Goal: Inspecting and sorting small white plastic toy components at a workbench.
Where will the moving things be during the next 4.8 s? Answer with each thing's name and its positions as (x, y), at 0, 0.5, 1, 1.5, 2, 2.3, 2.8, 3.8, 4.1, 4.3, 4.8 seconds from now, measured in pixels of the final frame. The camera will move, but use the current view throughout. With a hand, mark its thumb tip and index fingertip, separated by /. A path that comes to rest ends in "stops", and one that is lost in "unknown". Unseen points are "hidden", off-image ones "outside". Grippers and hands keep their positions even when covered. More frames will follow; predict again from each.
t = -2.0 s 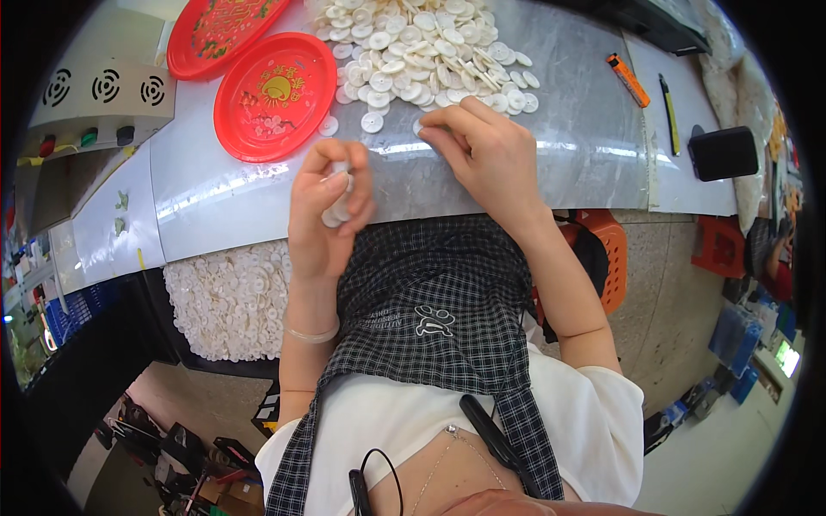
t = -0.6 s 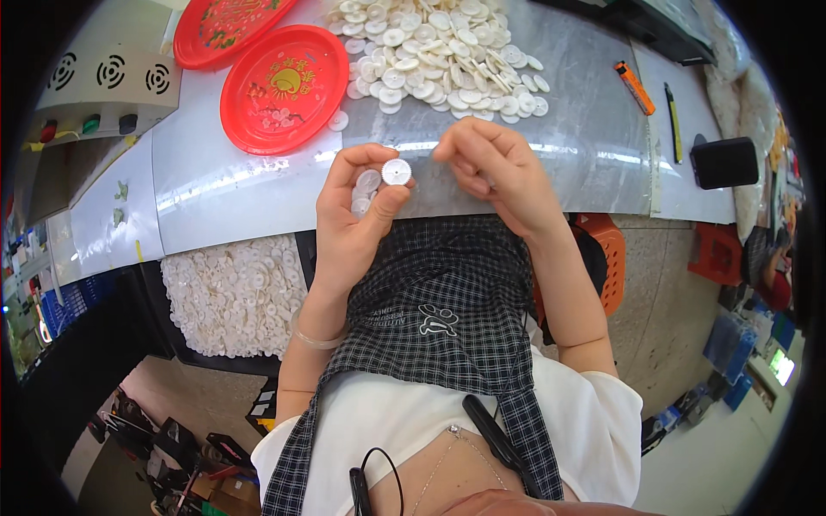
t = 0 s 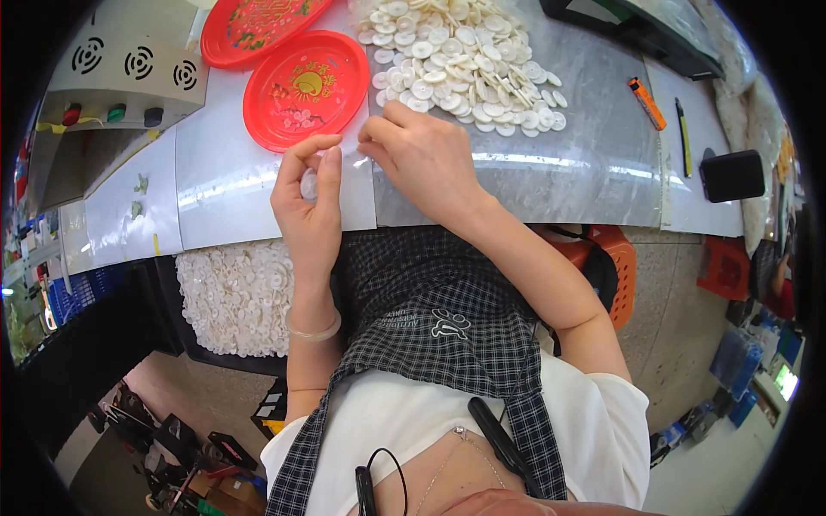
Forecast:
white plastic disc: (403, 138) (444, 152) (487, 139) hidden hidden hidden hidden hidden hidden hidden hidden
white plastic disc: hidden (387, 102) (411, 143) (419, 179) (427, 188) (430, 185) hidden hidden hidden hidden hidden
white plastic disc: hidden hidden (451, 144) (451, 144) (452, 151) (486, 154) (492, 151) hidden hidden hidden hidden
white plastic disc: hidden hidden hidden (472, 141) (472, 141) (472, 141) (472, 141) (514, 133) (511, 135) (506, 137) (507, 149)
white plastic disc: hidden hidden (430, 132) (430, 132) (430, 132) (430, 132) (430, 132) (438, 121) (429, 138) (440, 173) hidden
handful of white plastic discs: (310, 184) (346, 175) (383, 166) (395, 196) (400, 210) (403, 206) (385, 218) (398, 172) (403, 159) (410, 191) hidden
handful of white plastic discs: hidden (485, 152) (500, 184) (519, 160) (518, 175) (517, 184) (515, 199) (527, 172) (521, 180) stops
left hand: (337, 152)/(338, 142) (400, 111)/(386, 94) (417, 148)/(404, 148) (427, 189)/(429, 162) (440, 204)/(438, 173) (441, 204)/(441, 176) (390, 159)/(381, 192) (445, 128)/(423, 114) (437, 137)/(438, 131) (450, 181)/(452, 157) unknown
right hand: (367, 147)/(378, 138) (445, 146)/(452, 151) (493, 125)/(472, 146) (497, 138)/(482, 153) (461, 157)/(469, 150) (494, 149)/(473, 155) (501, 146)/(476, 155) (521, 126)/(506, 145) (516, 128)/(502, 144) (514, 128)/(495, 145) (524, 127)/(496, 147)

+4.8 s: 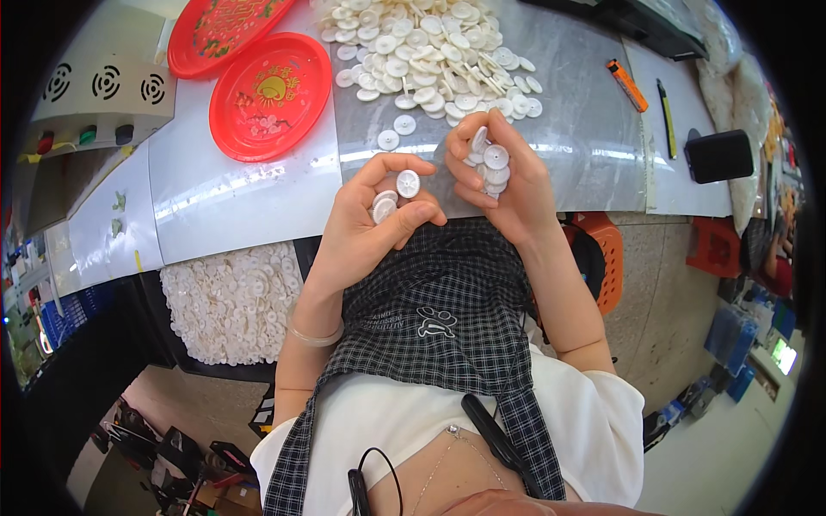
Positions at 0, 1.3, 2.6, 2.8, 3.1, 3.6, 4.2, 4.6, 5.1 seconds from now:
white plastic disc: (387, 139) (387, 139) (399, 169) (401, 174) (403, 177) (408, 172) hidden hidden hidden
white plastic disc: (404, 124) (404, 124) (444, 136) (461, 130) (456, 141) (526, 165) hidden hidden hidden
handful of white plastic discs: (493, 169) (386, 218) hidden hidden hidden hidden hidden hidden hidden
right hand: (496, 115)/(467, 137) (368, 170)/(353, 200) (451, 136)/(448, 133) (475, 128)/(442, 141) (473, 136)/(435, 148) (540, 134)/(508, 144) (491, 136)/(498, 116) (513, 146)/(507, 131) (541, 143)/(535, 133)

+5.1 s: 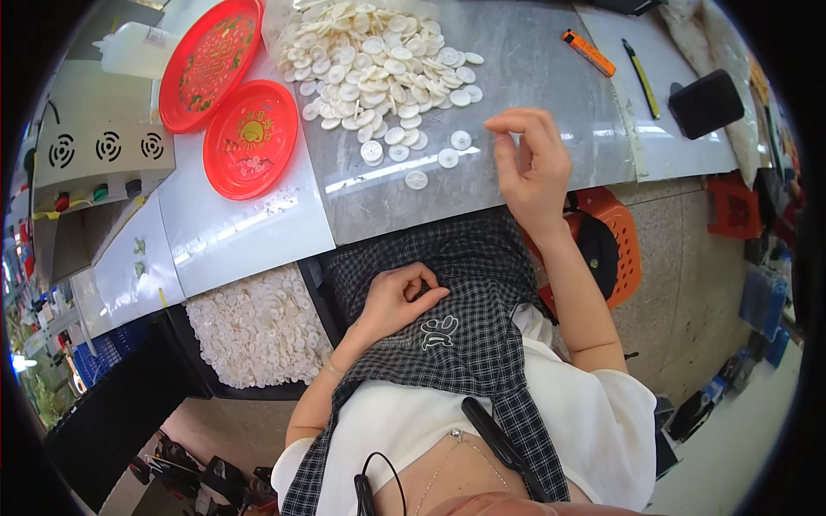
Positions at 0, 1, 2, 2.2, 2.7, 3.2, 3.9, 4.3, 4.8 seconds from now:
white plastic disc: (416, 179) (416, 179) (404, 208) (415, 210) (412, 213) hidden hidden hidden hidden
white plastic disc: (461, 139) (458, 145) (477, 133) (497, 136) hidden hidden hidden hidden hidden
white plastic disc: (448, 157) (448, 157) (448, 157) (448, 157) (448, 157) (441, 162) (474, 144) hidden hidden
white plastic disc: (372, 151) (372, 151) (372, 151) (372, 151) (372, 151) (372, 151) (402, 141) (401, 163) (400, 198)
handful of white plastic discs: hidden hidden (504, 175) (514, 172) hidden hidden (492, 187) (527, 115) (520, 133)
left hand: (441, 293)/(430, 290) (421, 199)/(407, 174) (422, 218)/(427, 198) (433, 223)/(436, 202) (434, 227)/(434, 207) (391, 174)/(378, 161) (402, 145)/(384, 136) (393, 167)/(391, 149) (420, 211)/(424, 183)
right hand: (504, 134)/(494, 125) (470, 151)/(468, 142) (493, 133)/(465, 137) (521, 126)/(487, 124) (488, 132)/(471, 124) (450, 167)/(453, 157) (481, 138)/(459, 154) (489, 100)/(483, 100) (468, 135)/(475, 123)

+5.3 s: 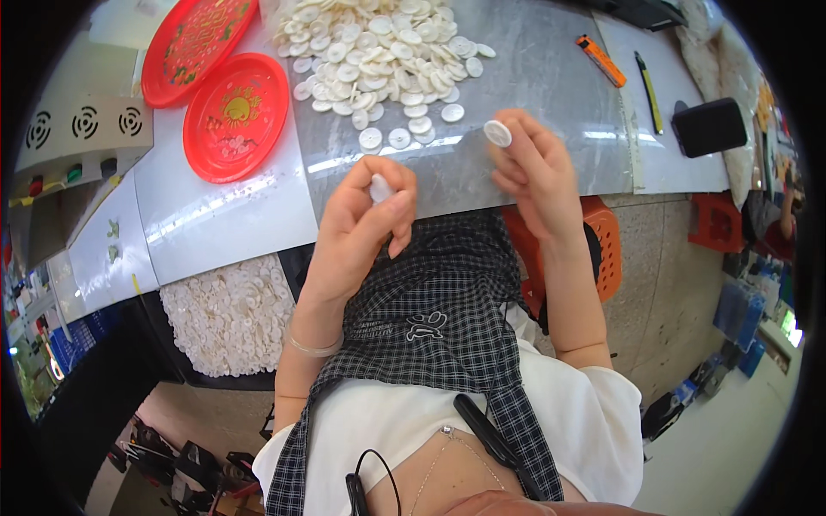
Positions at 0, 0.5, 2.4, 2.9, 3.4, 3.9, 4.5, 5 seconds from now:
white plastic disc: (452, 112) (452, 112) (480, 126) (531, 133) hidden hidden hidden hidden
white plastic disc: (370, 138) (370, 138) (416, 130) (395, 145) (360, 145) hidden hidden hidden
white plastic disc: hidden hidden hidden (427, 137) (423, 137) (464, 118) (493, 123) hidden
handful of white plastic discs: hidden hidden hidden (380, 185) (357, 184) (345, 175) (333, 167) hidden
handful of white plastic discs: (518, 152) (508, 173) hidden (529, 155) (507, 164) (486, 174) (496, 169) hidden
left hand: (407, 190)/(408, 196) (374, 162)/(390, 161) (406, 118)/(421, 140) (368, 137)/(402, 158) (336, 140)/(372, 152) (331, 149)/(347, 156) (372, 149)/(358, 132) (384, 153)/(370, 138)
right hand: (502, 126)/(489, 133) (499, 118)/(491, 134) (484, 143)/(484, 117) (527, 138)/(514, 119) (430, 146)/(436, 133) (473, 115)/(455, 130) (501, 114)/(484, 124) (411, 143)/(416, 133)

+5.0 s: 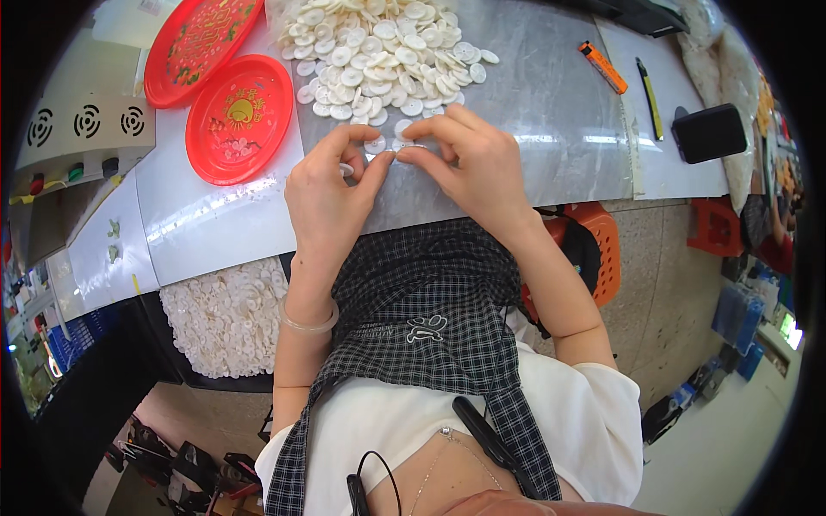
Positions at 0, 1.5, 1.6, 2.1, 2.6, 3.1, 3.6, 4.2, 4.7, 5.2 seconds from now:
white plastic disc: (374, 143) (373, 166) (373, 167) hidden hidden hidden hidden hidden hidden hidden
white plastic disc: (401, 147) (445, 142) (446, 144) (463, 155) hidden hidden hidden hidden hidden hidden
white plastic disc: hidden (409, 138) (409, 138) (409, 138) (407, 142) (364, 141) hidden hidden hidden hidden
white plastic disc: hidden hidden hidden (430, 113) (430, 114) (411, 129) (416, 147) (435, 142) hidden hidden
white plastic disc: hidden hidden hidden hidden hidden hidden (357, 122) (369, 133) (361, 156) (333, 169)
white plastic disc: hidden hidden hidden hidden hidden hidden hidden hidden (404, 137) (387, 151)
handful of white plastic discs: hidden (372, 214) (373, 215) hidden hidden hidden (332, 204) hidden hidden hidden
handful of white plastic discs: hidden (464, 190) (466, 191) (472, 190) (488, 133) (460, 142) (466, 147) (459, 176) (459, 155) (460, 161)
left hand: (386, 158)/(372, 143) (354, 170)/(391, 162) (356, 172)/(388, 167) (363, 151)/(371, 168) (413, 160)/(396, 138) (363, 154)/(369, 137) (325, 150)/(350, 160) (369, 140)/(356, 129) (364, 165)/(352, 152) (325, 167)/(352, 171)
right hand: (413, 149)/(418, 139) (453, 132)/(437, 154) (455, 134)/(438, 154) (477, 133)/(453, 156) (442, 120)/(453, 116) (422, 139)/(431, 127) (424, 141)/(418, 144) (444, 131)/(430, 153) (407, 142)/(412, 139) (396, 154)/(409, 147)

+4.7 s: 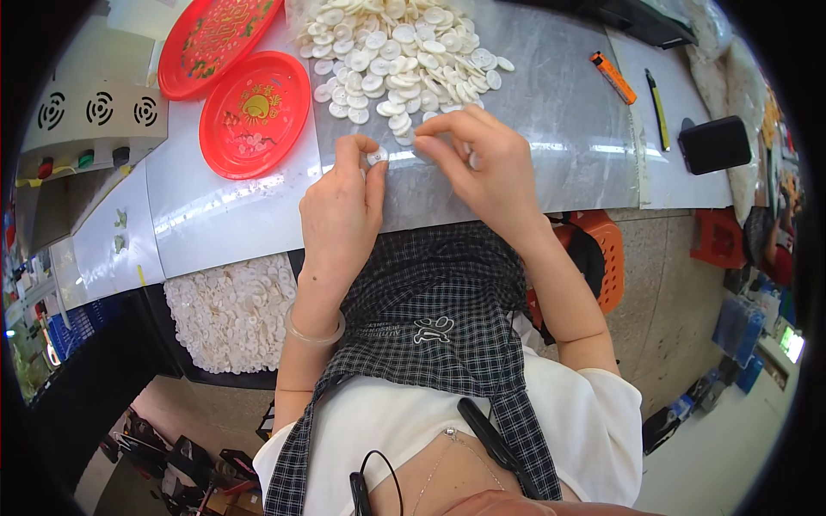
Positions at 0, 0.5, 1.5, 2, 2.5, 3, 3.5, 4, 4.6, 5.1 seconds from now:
white plastic disc: (377, 156) (350, 168) hidden hidden hidden hidden hidden hidden hidden hidden
white plastic disc: (419, 139) (402, 152) (470, 151) hidden hidden hidden hidden hidden hidden hidden
white plastic disc: hidden (381, 124) (381, 124) (393, 130) (360, 144) (341, 152) hidden hidden hidden hidden
white plastic disc: hidden hidden (430, 121) (428, 125) (434, 136) (423, 140) (436, 155) (435, 156) (438, 161) (461, 145)
white plastic disc: hidden hidden hidden hidden (393, 153) (393, 153) (392, 152) (365, 149) (403, 183) (318, 190)
handful of white plastic discs: hidden hidden (326, 167) (334, 182) (342, 198) (340, 193) (341, 173) (352, 194) (369, 200) (316, 240)
handful of white plastic discs: (474, 160) (474, 165) (476, 178) (469, 142) (470, 154) (472, 157) (499, 163) (482, 169) (491, 167) (474, 175)
left hand: (378, 165)/(367, 152) (341, 166)/(368, 171) (368, 140)/(362, 143) (392, 133)/(377, 123) (342, 146)/(369, 154) (327, 150)/(357, 146) (397, 166)/(382, 147) (374, 158)/(381, 144) (425, 202)/(403, 168) (319, 209)/(328, 182)
right hand: (423, 144)/(428, 141) (411, 155)/(424, 149) (473, 127)/(455, 148) (433, 133)/(433, 118) (429, 156)/(435, 131) (436, 150)/(441, 138) (464, 157)/(458, 141) (437, 178)/(436, 143) (436, 186)/(437, 148) (476, 135)/(434, 138)

